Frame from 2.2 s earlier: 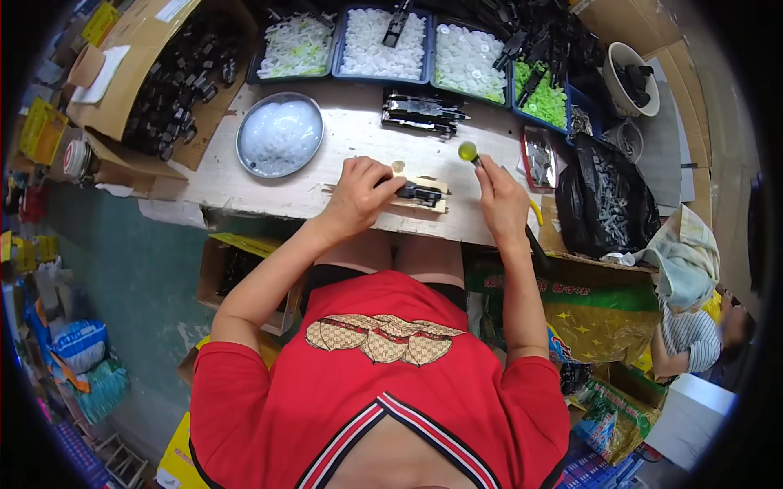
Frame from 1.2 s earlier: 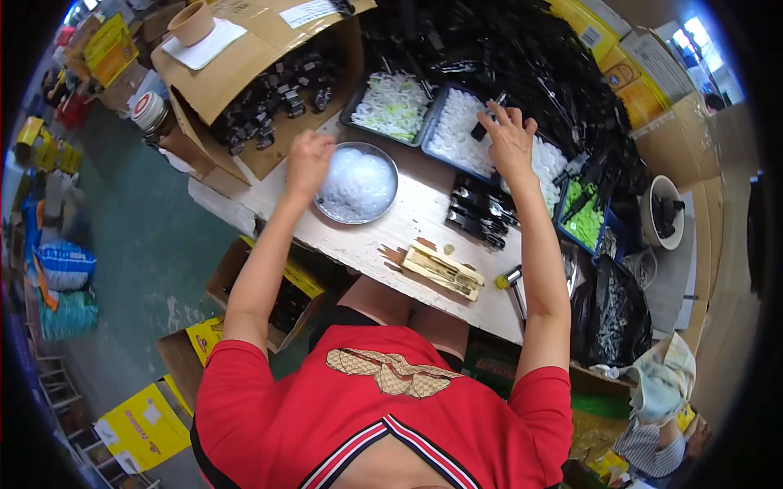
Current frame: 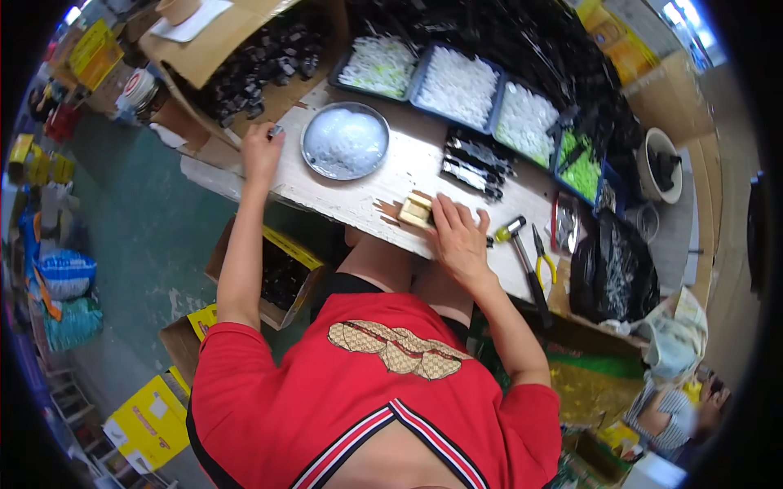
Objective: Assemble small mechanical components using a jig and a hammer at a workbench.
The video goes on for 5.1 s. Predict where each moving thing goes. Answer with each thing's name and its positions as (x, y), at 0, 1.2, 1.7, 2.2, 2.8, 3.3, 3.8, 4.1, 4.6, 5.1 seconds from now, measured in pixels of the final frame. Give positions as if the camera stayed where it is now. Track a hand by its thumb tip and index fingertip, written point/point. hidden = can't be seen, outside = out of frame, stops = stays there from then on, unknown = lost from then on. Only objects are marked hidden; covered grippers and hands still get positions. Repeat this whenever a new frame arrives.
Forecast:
small black and silver block: (275, 131) (421, 210) stops
small white plastic gear: hidden hidden hidden (444, 88) (458, 171) (459, 225) (455, 223) (449, 215) (439, 214) hidden
thin metal axle pin: hidden hidden hidden hidden (566, 214) (469, 221) (459, 219) (451, 217) hidden hidden
left hand: (278, 135)/(273, 126) (412, 204)/(409, 203) (439, 125)/(438, 116) (446, 86)/(442, 85) (456, 173)/(462, 166) (459, 229)/(470, 202) (454, 227)/(463, 207) (444, 219)/(452, 209) (430, 208)/(433, 196) (419, 208)/(424, 197)
right hand: (432, 232)/(437, 201) (462, 217)/(462, 209) (567, 230)/(567, 226) (567, 228)/(565, 225) (563, 218)/(562, 216) (476, 220)/(474, 216) (465, 225)/(464, 221) (457, 225)/(459, 220) (449, 219)/(452, 215) (435, 214)/(437, 212)

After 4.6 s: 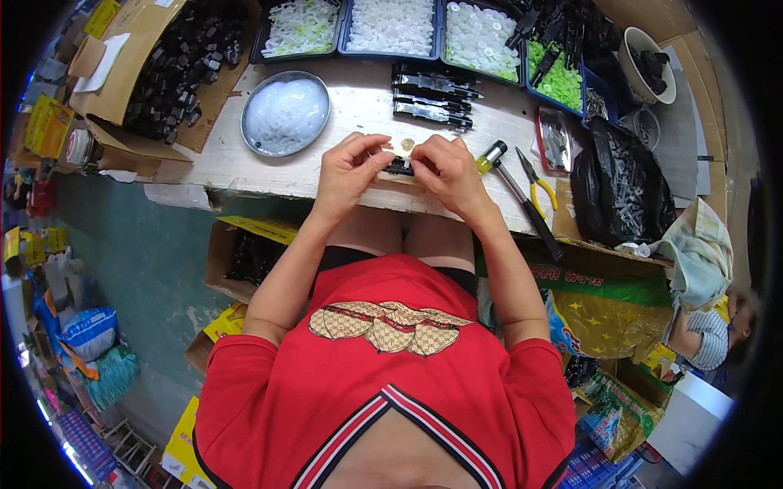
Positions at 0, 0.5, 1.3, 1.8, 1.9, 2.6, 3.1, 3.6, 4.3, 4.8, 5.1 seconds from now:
flat white plastic gear: hidden hidden hidden (479, 66) (469, 111) (428, 166) (419, 164) (411, 157) (401, 168) hidden hidden
thin metal axle pin: hidden hidden hidden hidden (492, 142) (429, 152) (424, 154) (414, 159) hidden hidden hidden
left hand: (390, 157)/(391, 144) (382, 161)/(385, 147) (461, 54)/(461, 49) (479, 72)/(476, 65) (468, 111)/(467, 103) (424, 173)/(424, 163) (417, 175)/(416, 163) (400, 161)/(405, 157) (396, 180)/(399, 159) (395, 172)/(395, 160) (496, 111)/(493, 105)
right hand: (416, 164)/(418, 159) (401, 162)/(403, 160) (481, 164)/(482, 162) (491, 158)/(491, 152) (493, 147)/(495, 140) (436, 143)/(436, 135) (431, 146)/(431, 139) (420, 161)/(420, 151) (412, 176)/(409, 167) (438, 169)/(433, 161) (497, 167)/(496, 160)

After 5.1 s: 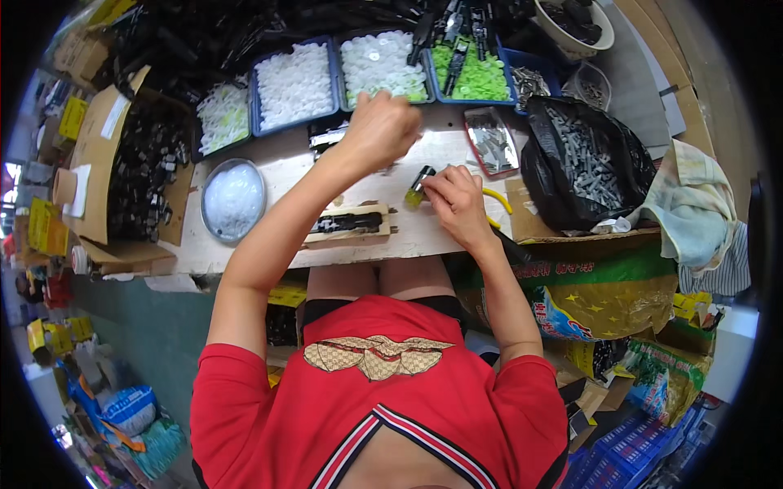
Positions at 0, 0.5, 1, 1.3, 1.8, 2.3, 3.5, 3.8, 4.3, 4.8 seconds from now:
small green plastic gear: hidden hidden (454, 75) (389, 134) (337, 194) (334, 204) (334, 208) (332, 212) (330, 218) (327, 224)
thin metal axle pin: hidden hidden hidden hidden (367, 182) (343, 196) (340, 209) hidden hidden hidden
left hand: (411, 137)/(407, 132) (457, 86)/(459, 86) (455, 78)/(449, 73) (383, 132)/(391, 124) (334, 197)/(336, 187) (332, 209)/(330, 198) (335, 214)/(332, 206) (333, 224)/(329, 216) (339, 228)/(336, 224) (344, 226)/(342, 211)
right hand: (429, 192)/(425, 185) (470, 177)/(468, 171) (494, 146)/(493, 145) (503, 146)/(499, 141) (378, 178)/(371, 171) (351, 187)/(346, 183) (348, 214)/(344, 209) (356, 221)/(354, 217) (351, 227)/(350, 219) (471, 157)/(468, 152)

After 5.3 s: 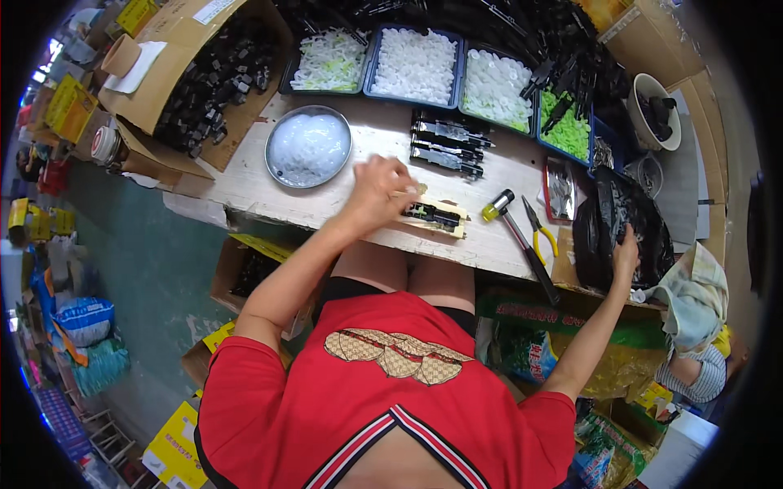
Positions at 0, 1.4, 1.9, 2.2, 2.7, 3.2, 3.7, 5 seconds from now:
gray plastic rack strip: hidden hidden (590, 207) (518, 207) (427, 189) (426, 190) (427, 205) (435, 213)
small metal spring: hidden hidden hidden (289, 161) (387, 179) (402, 182) (410, 197) hidden
left hand: (408, 194)/(409, 183) (292, 151)/(292, 143) (299, 167)/(298, 167) (295, 166)/(294, 156) (381, 180)/(382, 171) (392, 184)/(394, 176) (406, 208)/(412, 185) (415, 215)/(415, 211)
right hand: (617, 241)/(626, 224) (646, 227)/(639, 226) (591, 213)/(594, 204) (520, 212)/(519, 198) (430, 203)/(432, 188) (431, 202)/(431, 188) (439, 213)/(431, 205) (450, 219)/(460, 218)

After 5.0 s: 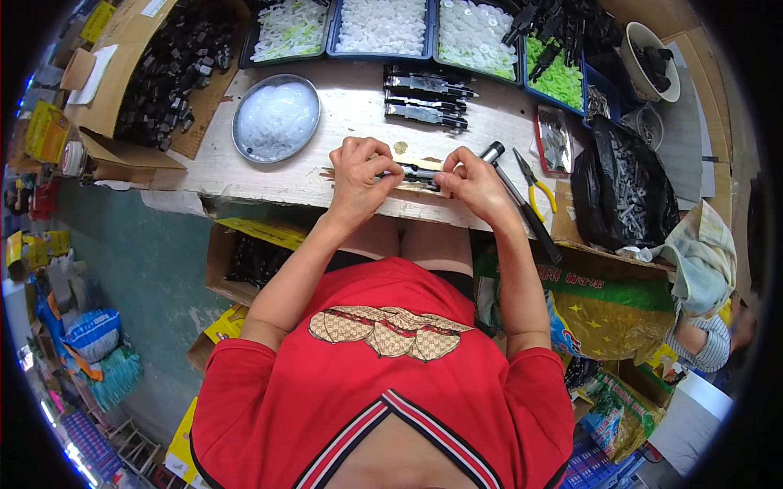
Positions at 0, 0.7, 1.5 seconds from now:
long black plastic cover: (543, 61) (550, 61) (442, 131)
left hand: (398, 178)/(397, 173) (392, 181)/(390, 177) (379, 186)/(377, 153)
right hand: (437, 179)/(447, 176) (541, 82)/(542, 80) (439, 143)/(446, 117)

